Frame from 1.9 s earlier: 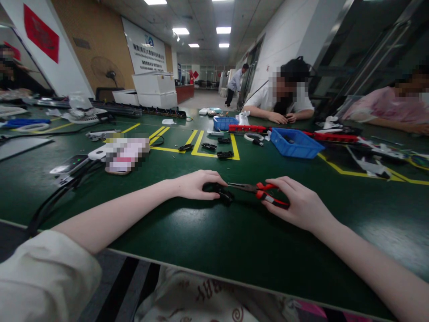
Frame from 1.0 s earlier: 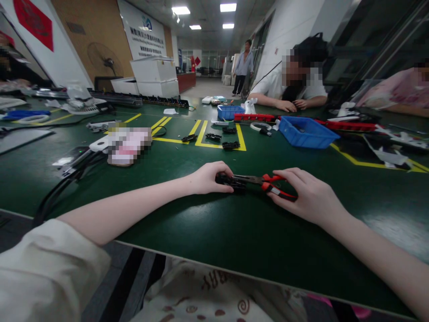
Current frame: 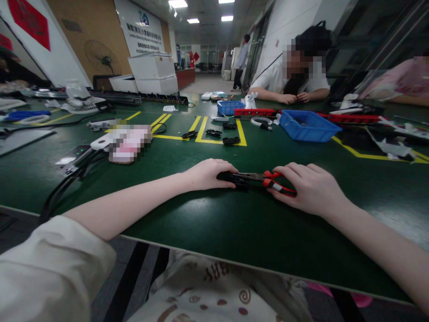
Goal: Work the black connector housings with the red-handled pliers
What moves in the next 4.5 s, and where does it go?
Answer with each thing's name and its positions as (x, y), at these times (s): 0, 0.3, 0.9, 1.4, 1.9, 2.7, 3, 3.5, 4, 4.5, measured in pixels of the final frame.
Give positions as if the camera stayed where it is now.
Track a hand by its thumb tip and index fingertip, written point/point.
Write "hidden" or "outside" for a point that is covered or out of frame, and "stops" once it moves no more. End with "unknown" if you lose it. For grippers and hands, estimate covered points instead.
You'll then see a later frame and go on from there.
left hand: (233, 187)/(237, 176) (232, 187)/(237, 175) (234, 190)/(236, 177) (237, 188)/(233, 178) (238, 192)/(234, 179) (240, 194)/(231, 181) (241, 193)/(231, 180) (246, 193)/(231, 183) (244, 195)/(230, 184) (245, 191)/(229, 184)

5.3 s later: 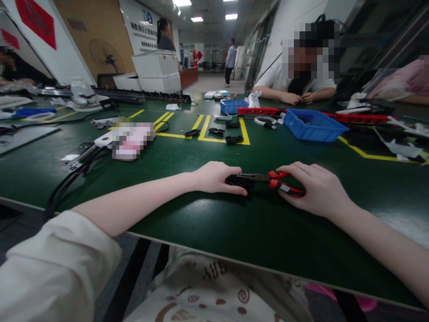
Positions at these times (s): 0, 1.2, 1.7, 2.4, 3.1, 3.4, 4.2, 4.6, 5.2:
right hand: (279, 185)/(276, 173) (279, 186)/(275, 176) (281, 187)/(275, 175) (280, 187)/(270, 171) (288, 184)/(269, 169) stops

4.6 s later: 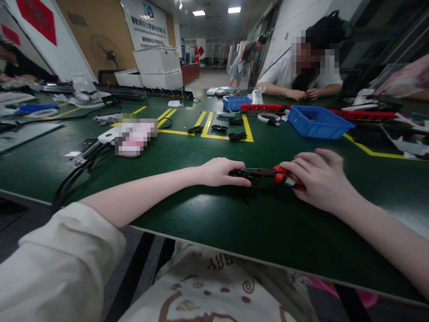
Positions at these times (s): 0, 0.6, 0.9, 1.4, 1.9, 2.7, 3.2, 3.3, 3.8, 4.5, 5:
left hand: (251, 184)/(236, 178) (250, 187)/(237, 177) (251, 188)/(238, 178) (251, 187)/(238, 178) (251, 186)/(240, 179) (249, 189)/(239, 179) (248, 191)/(245, 179) (247, 190)/(247, 179) (243, 183)/(253, 168) (248, 180)/(239, 152) (250, 184)/(244, 145)
right hand: (294, 179)/(279, 166) (291, 179)/(276, 167) (287, 179)/(277, 167) (287, 176)/(280, 161) (290, 178)/(275, 158) (289, 181)/(278, 169) (286, 180)/(277, 169) (287, 178)/(277, 165) (291, 175)/(283, 159) stops

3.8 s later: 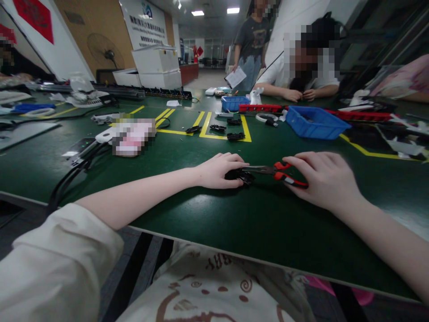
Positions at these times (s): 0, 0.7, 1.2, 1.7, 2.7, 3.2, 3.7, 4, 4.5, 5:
left hand: (241, 183)/(250, 168) (245, 180)/(237, 151) (247, 184)/(242, 145) (249, 187)/(248, 148) (248, 190)/(246, 165) (248, 191)/(246, 166) stops
right hand: (287, 175)/(280, 159) (288, 174)/(284, 159) (284, 175)/(281, 159) (282, 176)/(282, 159) (282, 179)/(279, 165) (281, 181)/(278, 169) (283, 178)/(279, 162) (282, 179)/(277, 164) (280, 182)/(280, 170) (280, 182)/(280, 170)

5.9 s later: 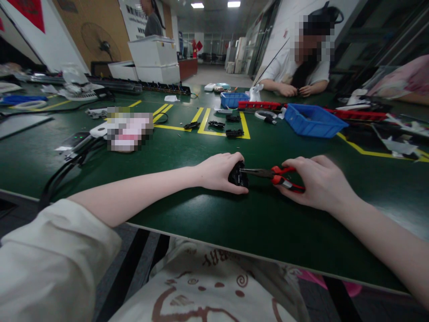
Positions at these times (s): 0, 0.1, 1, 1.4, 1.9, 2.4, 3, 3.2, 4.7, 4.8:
red-handled long-nose pliers: (276, 175) (275, 175) (274, 175) (274, 174) (274, 174) (284, 162) (302, 131) (290, 127) (278, 164) (275, 167)
left hand: (246, 192)/(242, 166) (245, 193)/(242, 166) (242, 192)/(250, 164) (245, 192)/(251, 161) (246, 190)/(253, 162) (245, 188)/(253, 162) (281, 168)/(296, 159) (279, 156)/(281, 160) (238, 172)/(242, 169) (238, 173)/(242, 170)
right hand: (279, 180)/(273, 165) (278, 181)/(272, 165) (277, 182)/(272, 166) (278, 182)/(273, 166) (278, 179)/(277, 164) (281, 172)/(281, 158) (313, 122)/(284, 121) (301, 120)/(278, 115) (267, 171)/(270, 163) (265, 176)/(269, 167)

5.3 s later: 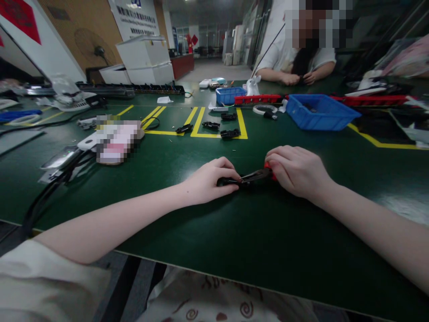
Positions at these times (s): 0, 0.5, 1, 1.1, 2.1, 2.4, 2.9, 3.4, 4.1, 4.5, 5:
red-handled long-nose pliers: (269, 172) (264, 173) (260, 174) (258, 173) (261, 174) stops
black connector housing: (233, 182) (234, 181) (237, 180) (236, 179) (235, 178) (235, 177) (234, 179) (233, 176) (231, 177) (231, 174) (227, 176)
left hand: (236, 187)/(241, 183) (236, 187)/(240, 183) (242, 189)/(239, 173) (244, 188)/(237, 173) (246, 189)/(236, 174) (247, 188)/(238, 174) (246, 187)/(236, 174) (243, 184)/(239, 171) (241, 184)/(233, 172) (240, 178)/(231, 170) (234, 192)/(234, 166)
right hand: (269, 162)/(265, 168) (264, 164)/(267, 172) (255, 167)/(264, 175) (254, 167)/(264, 176) (249, 178)/(261, 174) (249, 179)/(263, 174) (248, 177)/(261, 172) (248, 180)/(261, 175) (253, 177)/(263, 176) stops

